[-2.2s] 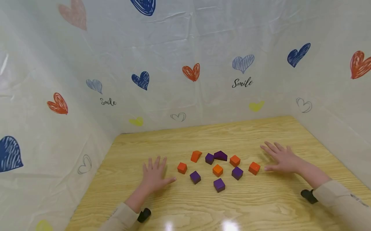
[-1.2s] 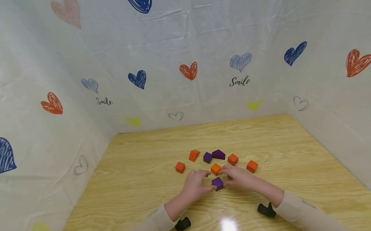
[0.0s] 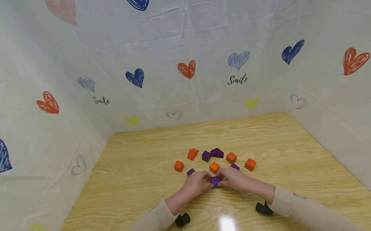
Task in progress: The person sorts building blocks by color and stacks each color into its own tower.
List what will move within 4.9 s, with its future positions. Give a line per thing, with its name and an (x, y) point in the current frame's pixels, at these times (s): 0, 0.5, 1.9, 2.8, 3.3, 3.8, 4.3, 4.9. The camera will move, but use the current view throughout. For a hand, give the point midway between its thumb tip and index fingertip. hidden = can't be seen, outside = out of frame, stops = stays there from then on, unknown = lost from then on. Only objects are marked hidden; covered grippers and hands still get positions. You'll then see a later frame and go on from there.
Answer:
purple cube: (235, 168) (235, 168) (234, 170) (233, 170) (233, 170) (230, 174) (224, 177) (222, 178)
right hand: (216, 184) (215, 184) (234, 170) (233, 171) (233, 171) (229, 176) (223, 179) (221, 180)

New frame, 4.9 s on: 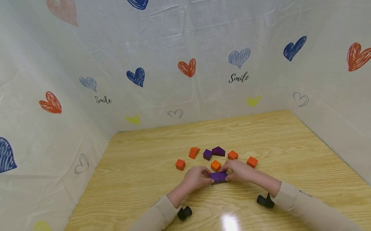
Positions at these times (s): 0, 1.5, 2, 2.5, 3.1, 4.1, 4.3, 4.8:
purple cube: (192, 170) (192, 170) (192, 170) (192, 170) (192, 170) (193, 172) (194, 173) (204, 168)
left hand: (212, 181) (212, 180) (212, 181) (212, 181) (198, 162) (192, 176) (192, 175) (202, 170)

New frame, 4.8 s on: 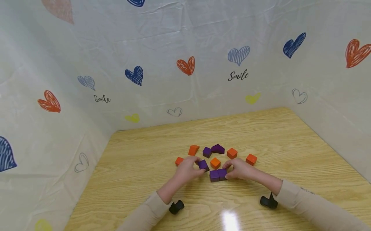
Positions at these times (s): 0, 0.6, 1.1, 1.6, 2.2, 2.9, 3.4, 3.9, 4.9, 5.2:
purple cube: (203, 166) (218, 167) (221, 169) stops
left hand: (202, 168) (217, 170) (220, 171) (221, 171) (221, 172) (221, 172) (220, 172) (203, 152) (207, 152) (206, 155)

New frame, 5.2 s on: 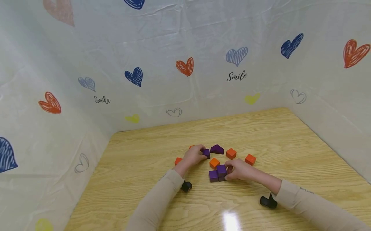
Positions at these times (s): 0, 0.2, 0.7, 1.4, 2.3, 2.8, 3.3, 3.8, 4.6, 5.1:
purple cube: (206, 154) (205, 155) (205, 157) (211, 169) (213, 170) stops
left hand: (206, 155) (205, 156) (204, 159) (210, 171) (213, 173) (212, 174) (209, 178) (209, 179) (209, 174) (209, 173)
right hand: (224, 177) (224, 177) (224, 177) (224, 178) (224, 177) (224, 177) (224, 177) (223, 177) (226, 153) (218, 146)

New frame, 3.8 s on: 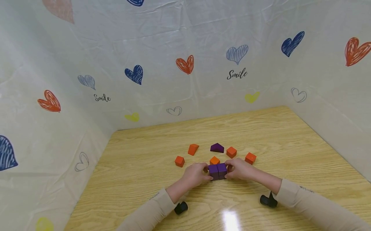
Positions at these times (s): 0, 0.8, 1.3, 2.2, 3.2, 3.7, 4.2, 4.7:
purple triangular block: (217, 148) (217, 148) (217, 148) (217, 148) (217, 159) (217, 166) stops
right hand: (224, 176) (226, 152) (218, 145) (216, 147) (218, 159) (217, 166) (216, 168) (219, 165)

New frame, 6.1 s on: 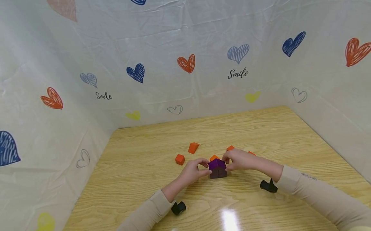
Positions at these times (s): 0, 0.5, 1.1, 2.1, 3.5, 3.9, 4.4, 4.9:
bright orange cube: (214, 158) (214, 158) (214, 158) (214, 158) (214, 154) (214, 154) (212, 152) (212, 149)
left hand: (210, 169) (210, 169) (186, 156) (204, 153) (209, 153) (211, 155) (210, 154) (209, 151)
right hand: (224, 168) (224, 168) (242, 142) (218, 152) (213, 153) (216, 153) (213, 153) (213, 150)

